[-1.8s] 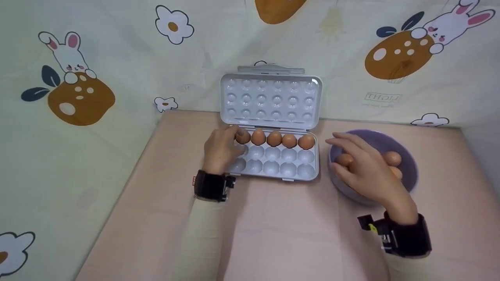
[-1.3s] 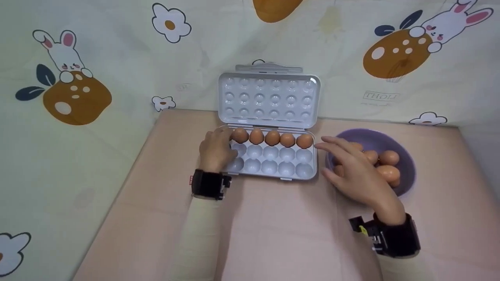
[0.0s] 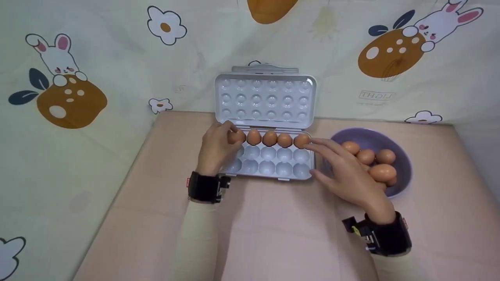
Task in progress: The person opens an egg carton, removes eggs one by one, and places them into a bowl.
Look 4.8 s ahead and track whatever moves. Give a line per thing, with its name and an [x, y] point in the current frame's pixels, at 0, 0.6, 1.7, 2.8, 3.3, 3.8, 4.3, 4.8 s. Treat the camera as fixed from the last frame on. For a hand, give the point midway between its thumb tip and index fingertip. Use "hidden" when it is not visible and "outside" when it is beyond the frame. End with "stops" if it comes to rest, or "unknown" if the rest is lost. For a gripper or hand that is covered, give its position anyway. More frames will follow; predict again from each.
brown egg: [234, 137] [276, 140] [307, 156] [355, 169] [371, 181] [370, 185] [368, 189] hidden
left hand: [235, 140] [275, 140] [305, 155] [281, 142] [275, 142] stops
right hand: [304, 161] [307, 156] [305, 160] [350, 174] [364, 188] [357, 185] [339, 165] [324, 153]

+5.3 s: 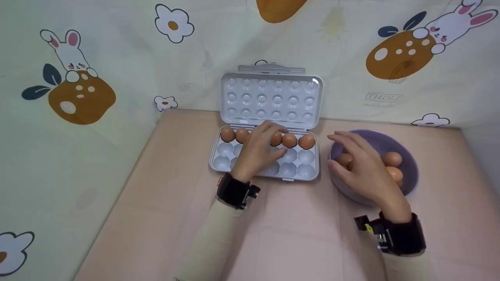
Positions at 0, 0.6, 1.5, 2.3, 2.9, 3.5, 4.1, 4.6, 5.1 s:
brown egg: [306, 141] [306, 141] hidden [310, 141] [311, 139] [312, 146] [318, 150] [321, 154] [346, 148]
left hand: [283, 143] [300, 148] [308, 144] [308, 138] [308, 141] [309, 146] [313, 150] [315, 153] [303, 142]
right hand: [326, 152] [326, 154] [328, 152] [332, 151] [332, 148] [327, 151] [321, 157] [319, 159] [343, 153]

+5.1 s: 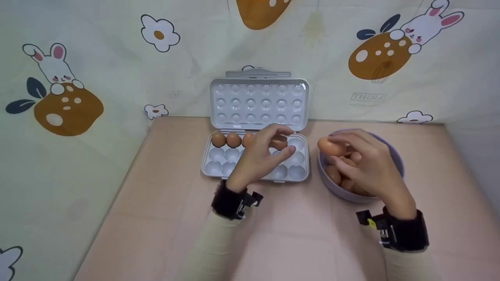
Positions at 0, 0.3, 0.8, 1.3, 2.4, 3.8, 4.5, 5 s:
brown egg: [331, 147] [348, 149] [360, 157] [361, 158] stops
left hand: [291, 143] [286, 141] [285, 141] [285, 141] [282, 143] [281, 148] [280, 145] [281, 142]
right hand: [330, 152] [345, 154] [355, 161] [357, 161] [346, 150] [319, 155] [313, 157] [314, 157]

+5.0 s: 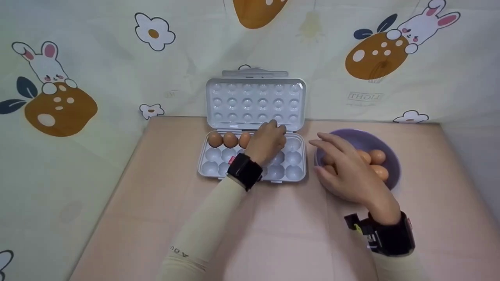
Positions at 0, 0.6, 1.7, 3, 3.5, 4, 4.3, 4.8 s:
brown egg: hidden [287, 139] [301, 153] [340, 147] [344, 153] [337, 149] [333, 149] [331, 148]
left hand: [278, 142] [285, 141] [295, 153] [285, 147] stops
right hand: [311, 157] [312, 153] [306, 157] [336, 153] [340, 157] [334, 156] [329, 157] [327, 153]

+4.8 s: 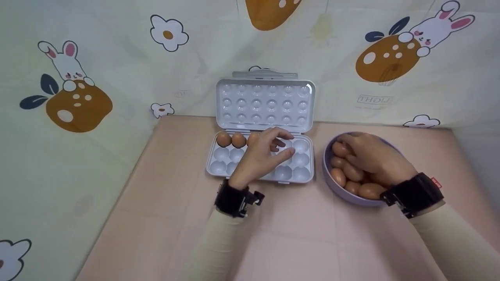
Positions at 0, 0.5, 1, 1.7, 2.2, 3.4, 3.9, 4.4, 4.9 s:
brown egg: [270, 141] [270, 141] [270, 141] [270, 141] [270, 141] hidden hidden [287, 139] [293, 144]
left hand: [290, 147] [284, 144] [277, 140] [276, 142] [279, 144] [269, 145] [274, 141] [287, 139] [291, 143]
right hand: [336, 154] [331, 146] [318, 144] [316, 150] [311, 152] [309, 153] [309, 151] stops

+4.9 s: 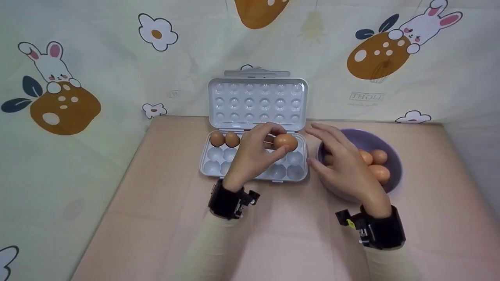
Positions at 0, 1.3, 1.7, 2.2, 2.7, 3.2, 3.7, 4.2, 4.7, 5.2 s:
brown egg: [285, 143] [300, 152] [304, 153] [326, 150] [334, 157] [328, 159] stops
left hand: [283, 142] [297, 151] [296, 151] [276, 141] [268, 137] [268, 137] [267, 137] [265, 137] [259, 134] [256, 134]
right hand: [303, 147] [293, 157] [297, 159] [322, 155] [328, 159] [324, 165] [319, 163] [317, 157] [313, 149] [312, 150]

